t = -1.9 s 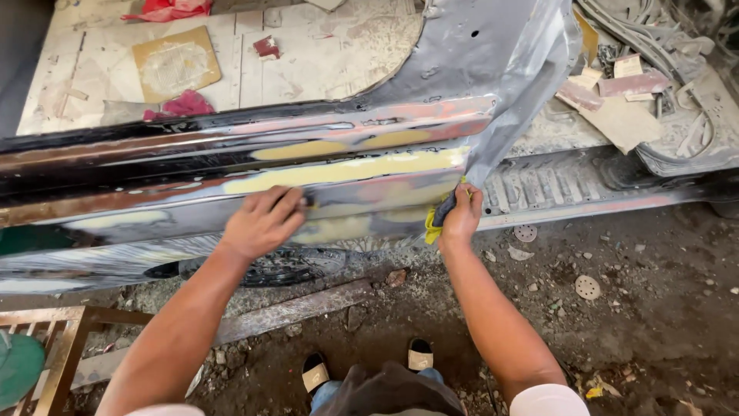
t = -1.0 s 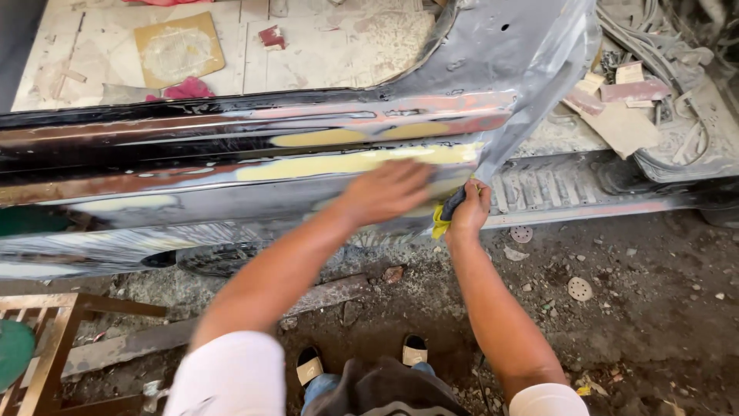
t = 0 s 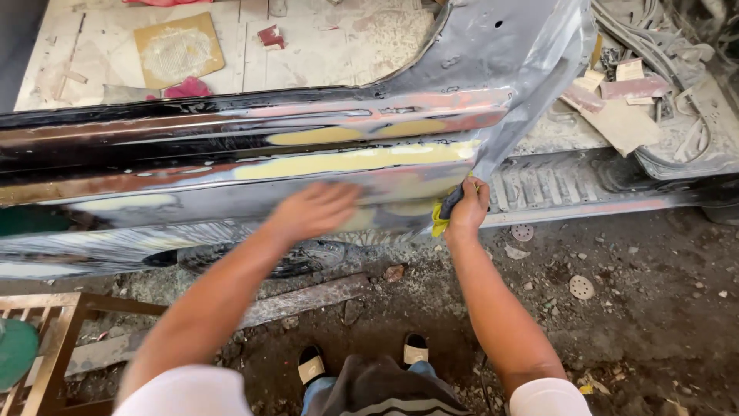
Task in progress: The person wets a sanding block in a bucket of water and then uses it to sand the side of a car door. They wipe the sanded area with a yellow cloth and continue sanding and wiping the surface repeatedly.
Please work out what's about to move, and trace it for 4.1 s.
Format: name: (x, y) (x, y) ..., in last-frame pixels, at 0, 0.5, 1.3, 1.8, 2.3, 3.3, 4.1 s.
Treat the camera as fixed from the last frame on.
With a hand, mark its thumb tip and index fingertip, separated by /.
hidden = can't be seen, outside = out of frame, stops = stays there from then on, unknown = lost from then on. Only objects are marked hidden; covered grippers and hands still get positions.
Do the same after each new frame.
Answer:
yellow and gray cloth: (446, 210) (442, 212) (446, 210) (449, 208) (450, 211) (462, 212) (316, 179)
left hand: (326, 210)/(350, 202) (437, 192)/(449, 178) (335, 207)/(353, 199) (431, 196)/(445, 179) (334, 214)/(352, 201) (364, 214)/(382, 203) (226, 192)/(201, 181)
right hand: (468, 182)/(467, 180) (467, 179)/(465, 179) (468, 183)/(466, 182) (471, 182)/(469, 181) (472, 183)/(471, 182) (484, 190)/(482, 190) (299, 207)/(285, 202)

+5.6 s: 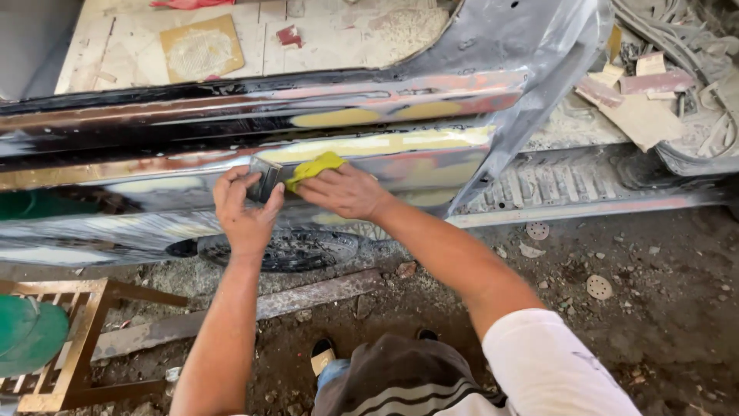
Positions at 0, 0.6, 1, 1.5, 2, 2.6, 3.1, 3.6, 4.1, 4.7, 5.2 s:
dark sanding block wrapped in sandpaper: (264, 179) (380, 192) (400, 187) (394, 206) (398, 211) (420, 198) (425, 193) (462, 171) (499, 168) (502, 173) (422, 177)
yellow and gray cloth: (314, 170) (407, 228) (420, 228) (421, 243) (421, 250) (416, 244) (425, 241) (403, 223) (324, 142) (431, 136) (262, 89)
left hand: (280, 189)/(260, 179) (362, 189)/(374, 188) (373, 194)/(374, 179) (383, 204)/(383, 189) (389, 208)/(395, 198) (390, 213)/(416, 201) (428, 231)/(431, 212) (414, 234)/(412, 216) (337, 158)/(325, 133) (428, 153)/(440, 136) (280, 118)/(274, 82)
right hand: (325, 200)/(299, 188) (392, 191)/(391, 175) (413, 190)/(416, 189) (408, 217)/(409, 191) (399, 240)/(397, 190) (416, 213)/(428, 172) (427, 205)/(440, 168) (466, 174)/(479, 149) (501, 167)/(518, 146) (505, 172)/(525, 155) (426, 175)/(444, 157)

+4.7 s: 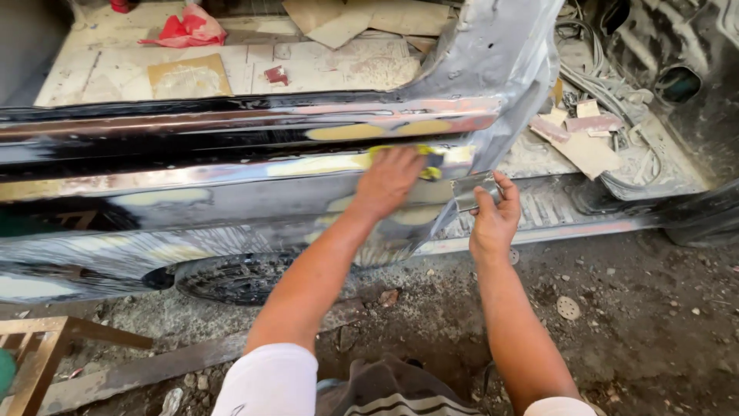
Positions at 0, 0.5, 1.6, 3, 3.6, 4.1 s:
dark sanding block wrapped in sandpaper: (476, 192) (407, 197) (519, 146) (385, 119) (369, 129) (329, 133)
yellow and gray cloth: (412, 161) (263, 118) (433, 126) (253, 103) (238, 102) (241, 106)
left hand: (410, 176)/(420, 161) (278, 144)/(275, 111) (434, 159)/(458, 141) (268, 113)/(243, 92) (252, 112)/(227, 91) (256, 114)/(229, 98)
right hand: (478, 190)/(494, 175) (410, 195)/(425, 179) (521, 145)/(545, 134) (380, 142)/(375, 123) (374, 144)/(359, 135) (340, 149)/(327, 134)

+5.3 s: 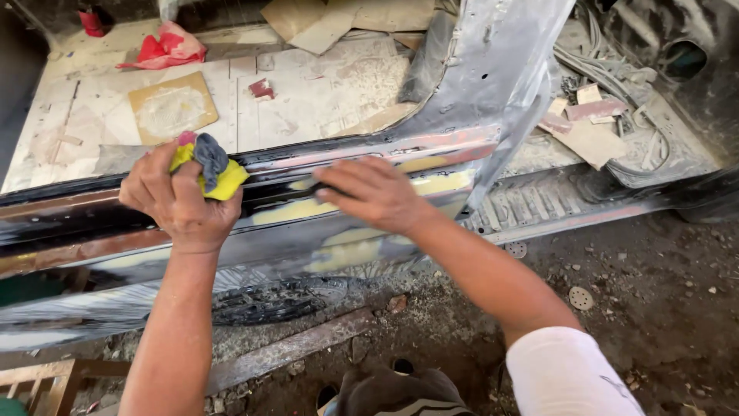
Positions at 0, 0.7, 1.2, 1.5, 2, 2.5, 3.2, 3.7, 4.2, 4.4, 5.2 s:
dark sanding block wrapped in sandpaper: (324, 185) (464, 159) (237, 190) (350, 172) (354, 168) (239, 186) (459, 146) (449, 169) (484, 189) (428, 195) (438, 186)
yellow and gray cloth: (211, 165) (354, 171) (199, 195) (162, 201) (155, 202) (165, 196) (401, 155) (222, 233) (437, 188) (382, 210) (236, 232)
left hand: (223, 165)/(198, 165) (362, 185)/(365, 163) (192, 205)/(187, 188) (165, 202)/(149, 193) (161, 202)/(141, 195) (180, 195)/(152, 188) (405, 178)/(418, 160) (220, 244)/(214, 227) (447, 205)/(456, 179) (369, 219)/(390, 197) (264, 235)/(221, 223)
right hand: (344, 197)/(322, 191) (464, 169)/(458, 167) (269, 201)/(238, 189) (361, 178)/(346, 173) (366, 174)/(352, 170) (265, 196)/(238, 184) (451, 164)/(451, 153) (443, 185)/(449, 172) (475, 204)/(487, 189) (428, 209)/(433, 194) (449, 199)/(443, 190)

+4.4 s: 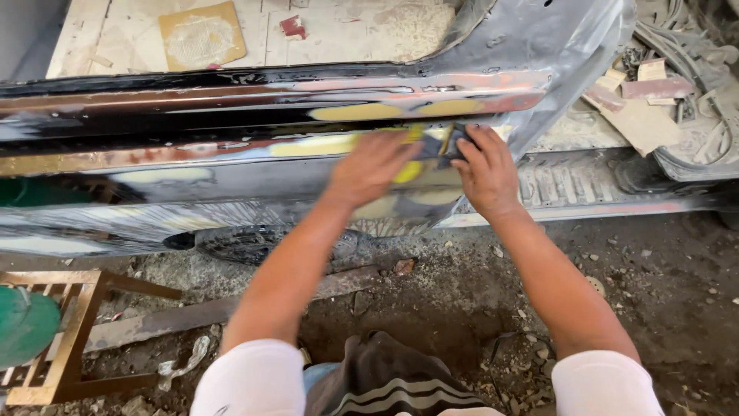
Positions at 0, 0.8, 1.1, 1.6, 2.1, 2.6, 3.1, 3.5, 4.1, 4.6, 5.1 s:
dark sanding block wrapped in sandpaper: (457, 143) (469, 136) (396, 144) (469, 147) (289, 164) (288, 159) (416, 147) (262, 154) (456, 143) (279, 153) (425, 144)
yellow and gray cloth: (406, 155) (257, 153) (260, 152) (258, 160) (220, 162) (192, 161) (192, 157) (187, 158) (408, 144) (201, 157) (205, 162)
left hand: (391, 163)/(416, 141) (284, 160)/(244, 142) (278, 148)/(254, 145) (275, 163)/(255, 152) (243, 167)/(225, 155) (203, 165)/(185, 157) (204, 159)/(188, 151) (202, 161)/(184, 151) (412, 166)/(431, 141) (220, 164)/(198, 144) (220, 162)/(198, 149)
right hand: (454, 159)/(463, 142) (478, 152)/(474, 140) (408, 160)/(393, 148) (472, 164)/(473, 151) (312, 179)/(291, 167) (301, 174)/(289, 160) (420, 162)/(419, 150) (279, 168)/(257, 155) (456, 157)/(457, 145) (297, 164)/(280, 153) (426, 160)/(424, 147)

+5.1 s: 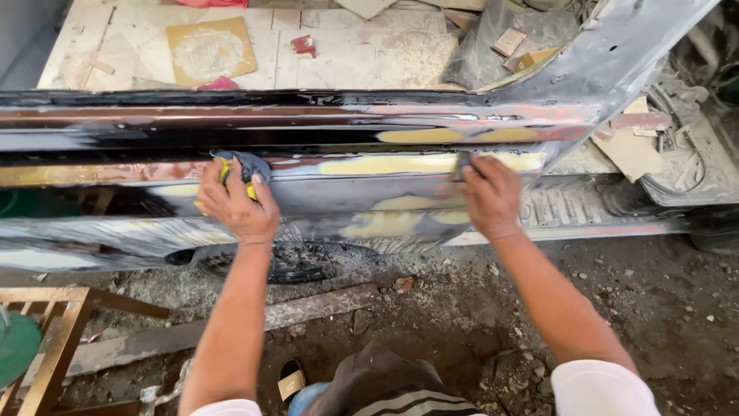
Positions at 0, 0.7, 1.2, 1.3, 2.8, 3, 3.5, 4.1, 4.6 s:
dark sanding block wrapped in sandpaper: (463, 166) (475, 173) (502, 174) (497, 177) (482, 163) (342, 160) (519, 168) (552, 156) (608, 201)
yellow and gray cloth: (242, 173) (294, 169) (438, 163) (427, 164) (220, 165) (278, 164) (415, 169) (385, 163) (520, 162)
left hand: (258, 174)/(235, 160) (294, 161)/(289, 156) (482, 169)/(486, 149) (469, 178)/(475, 157) (239, 159)/(227, 156) (299, 165)/(285, 151) (450, 183)/(451, 162) (417, 185)/(431, 158) (526, 193)/(539, 164)
right hand: (461, 182)/(464, 170) (470, 191)/(476, 176) (487, 190)/(493, 178) (489, 190)/(497, 179) (487, 175)/(485, 167) (361, 186)/(344, 166) (518, 182)/(531, 163) (542, 163)/(557, 152) (619, 203)/(617, 199)

